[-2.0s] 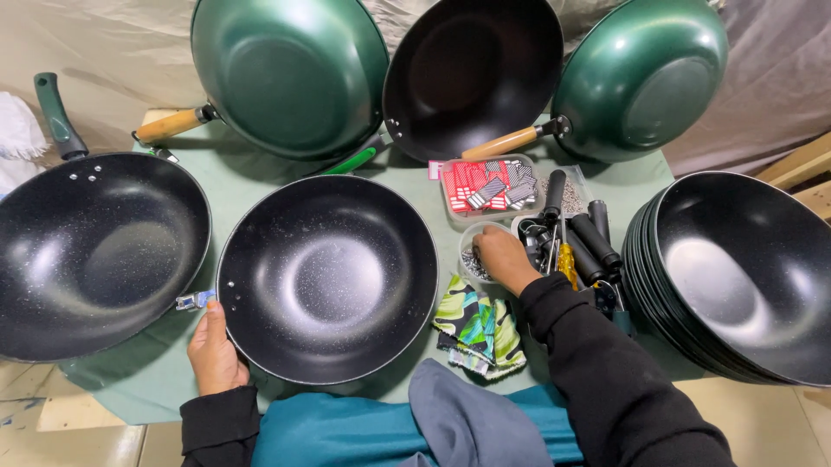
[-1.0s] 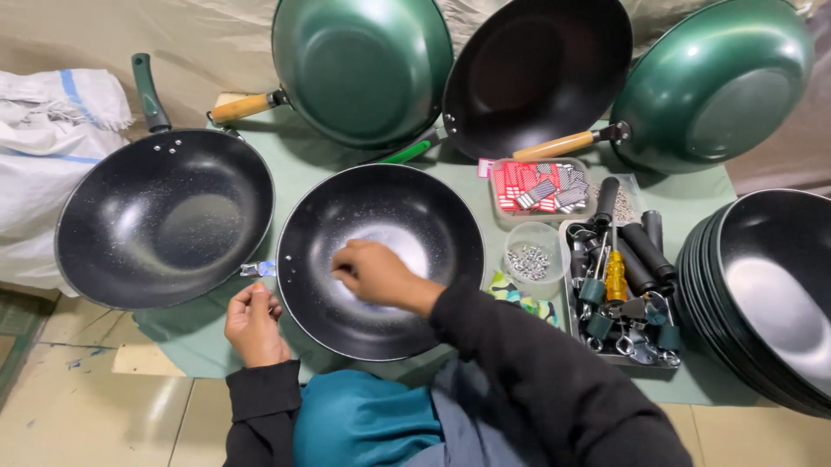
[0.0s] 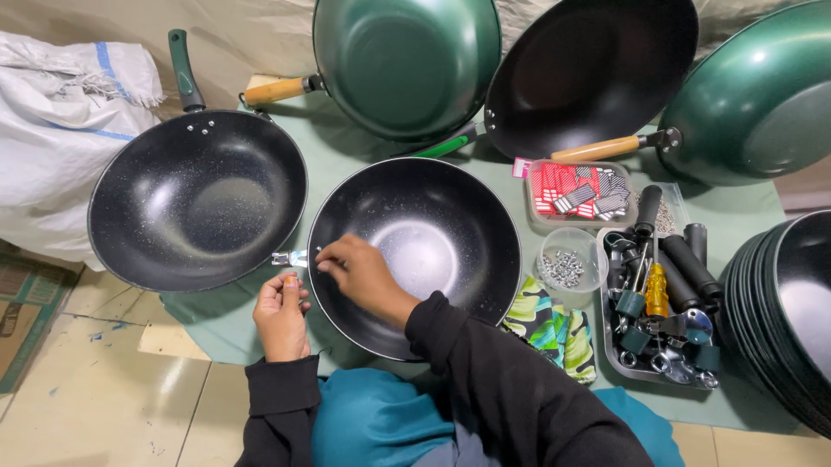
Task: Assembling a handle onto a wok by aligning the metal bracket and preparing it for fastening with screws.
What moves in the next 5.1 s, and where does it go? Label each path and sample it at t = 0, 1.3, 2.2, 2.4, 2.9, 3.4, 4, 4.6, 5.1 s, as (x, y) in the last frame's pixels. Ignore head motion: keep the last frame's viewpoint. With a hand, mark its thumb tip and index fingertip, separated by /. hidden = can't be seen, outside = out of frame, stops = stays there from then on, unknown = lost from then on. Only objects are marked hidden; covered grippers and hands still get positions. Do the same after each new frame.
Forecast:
left hand: (290, 280)/(293, 275) (326, 270)/(321, 270) (324, 276)/(317, 273) (321, 277)/(314, 273) (324, 276)/(316, 277) (323, 276)/(315, 278) (327, 277)/(314, 281) (324, 280)/(313, 280) (318, 279)/(312, 274)
right hand: (320, 264)/(320, 261) (334, 266)/(336, 261) (334, 265)/(335, 263) (333, 266)/(334, 265) (336, 268)/(334, 267) (324, 336)/(332, 269) (335, 331)/(333, 272) stops

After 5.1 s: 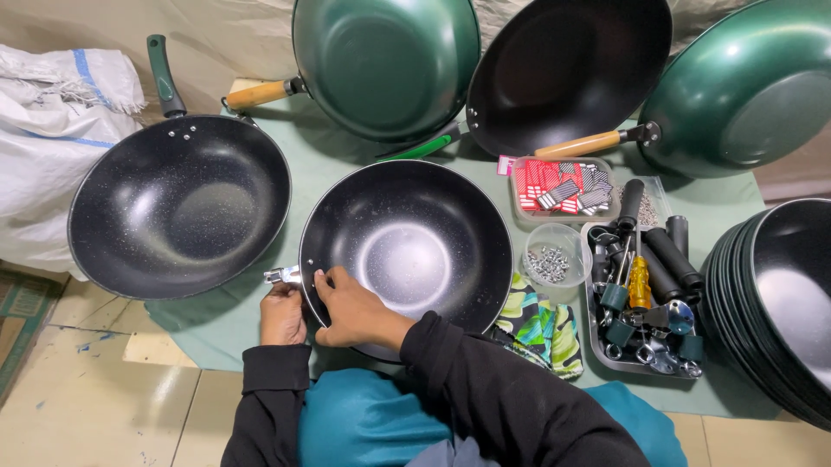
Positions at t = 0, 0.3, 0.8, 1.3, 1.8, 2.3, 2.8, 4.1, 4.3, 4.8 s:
green wok with black speckled interior: (405, 262) (404, 262) (405, 261) (405, 261) (403, 263) (383, 264) (481, 232) (505, 223) stops
metal handle bracket: (283, 275) (282, 276) (281, 276) (282, 275) (280, 273) (267, 234) (513, 154) (581, 159) stops
left hand: (307, 284)/(301, 278) (311, 284)/(303, 284) (313, 277)/(301, 274) (314, 282)/(305, 278) (310, 277)/(303, 287) (282, 259)/(280, 253) (484, 165)/(483, 162) (548, 157)/(552, 160) (560, 160)/(546, 162) (552, 156)/(554, 162)
right hand: (324, 335)/(319, 275) (323, 336)/(318, 275) (324, 335)/(318, 275) (323, 335)/(319, 275) (324, 328)/(321, 273) (317, 317)/(285, 257) (494, 247)/(486, 204) (559, 196)/(553, 180) stops

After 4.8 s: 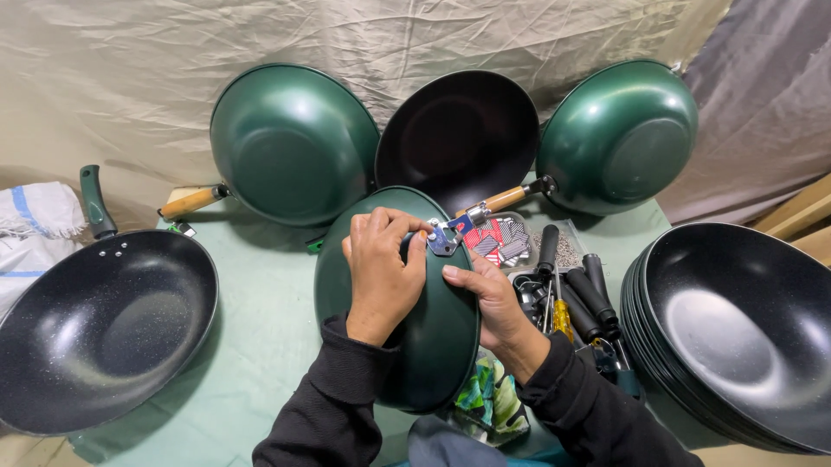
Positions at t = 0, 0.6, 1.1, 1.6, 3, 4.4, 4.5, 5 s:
green wok with black speckled interior: (397, 301) (398, 301) (396, 301) (393, 303) (392, 307) (325, 334) (308, 339) (331, 349)
metal handle bracket: (453, 231) (455, 232) (454, 235) (450, 239) (445, 249) (349, 278) (299, 290) (206, 385)
left hand: (424, 234)/(427, 239) (433, 238)/(427, 242) (431, 241)/(431, 243) (427, 241)/(427, 245) (427, 247)/(419, 255) (332, 318)/(323, 287) (299, 337)/(278, 304) (243, 382)/(240, 376)
right hand: (443, 265)/(437, 249) (447, 267)/(438, 250) (444, 272)/(437, 252) (441, 275)/(432, 260) (435, 284)/(430, 269) (334, 388)/(324, 342) (297, 406)/(288, 318) (280, 450)/(242, 384)

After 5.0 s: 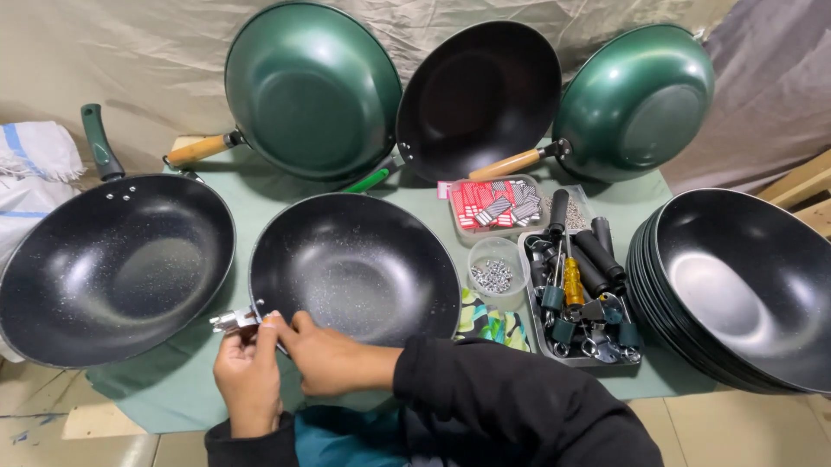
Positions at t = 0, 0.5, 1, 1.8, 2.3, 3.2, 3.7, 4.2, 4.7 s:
metal handle bracket: (234, 320) (217, 328) stops
left hand: (270, 320)/(266, 315) (244, 329)/(235, 327) (242, 328)/(240, 326) (242, 327)/(241, 323) (242, 327)/(241, 324) (242, 327)/(241, 321) (241, 330)/(244, 327) (239, 336)/(238, 331) (229, 344)/(220, 339)
right hand: (310, 381)/(269, 320) (439, 259)/(425, 261) (504, 264)/(484, 268) (508, 267)/(499, 268) (506, 265)/(501, 268) (503, 266)/(502, 273) (502, 268)/(499, 274) (503, 266)/(499, 271) (498, 267)/(503, 266)

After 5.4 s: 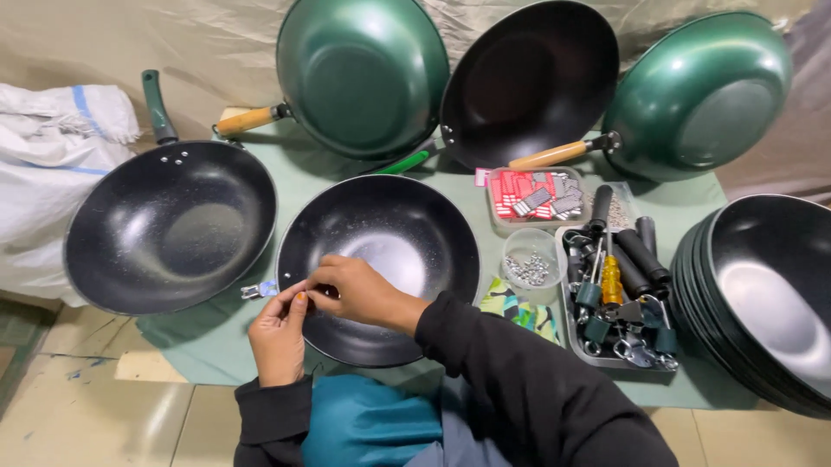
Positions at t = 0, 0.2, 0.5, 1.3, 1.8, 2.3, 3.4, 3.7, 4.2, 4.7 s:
left hand: (302, 293)/(305, 283) (291, 299)/(290, 290) (259, 308)/(261, 302) (286, 300)/(285, 300) (287, 301)/(285, 298) (288, 301)/(284, 300) (280, 302)/(283, 303) (280, 302)/(283, 304) (283, 303)/(283, 302) (280, 301)/(274, 299)
right hand: (312, 291)/(310, 294) (299, 295)/(297, 297) (301, 286)/(296, 281) (294, 296)/(294, 294) (296, 296)/(296, 294) (296, 295)/(294, 291) (292, 335)/(294, 295) stops

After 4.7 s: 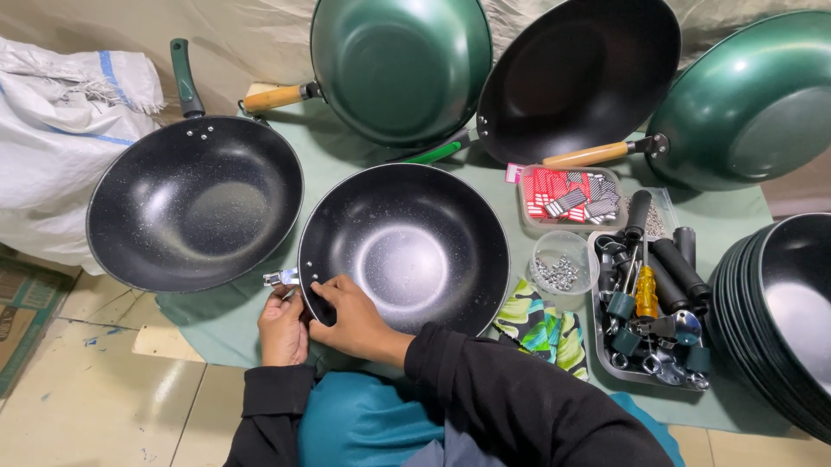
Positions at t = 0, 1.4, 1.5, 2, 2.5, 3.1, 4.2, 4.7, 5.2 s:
green wok with black speckled interior: (404, 263) (403, 264) (404, 264) (404, 263) (403, 263) (405, 265) (411, 245) (474, 235) (473, 242)
metal handle bracket: (282, 278) (281, 278) (280, 279) (281, 278) (281, 279) (281, 276) (414, 169) (567, 161) (576, 185)
left hand: (299, 288)/(293, 286) (307, 289)/(302, 289) (297, 287)/(299, 291) (302, 288)/(305, 293) (302, 288)/(304, 294) (304, 287)/(307, 293) (411, 206)/(405, 204) (552, 189)/(543, 188) (562, 210)/(550, 207)
right hand: (312, 322)/(315, 283) (311, 322)/(315, 284) (312, 323)/(315, 285) (309, 324)/(317, 287) (310, 325)/(316, 287) (311, 328)/(316, 287) (416, 273)/(406, 224) (528, 245)/(525, 210) (530, 261)/(535, 211)

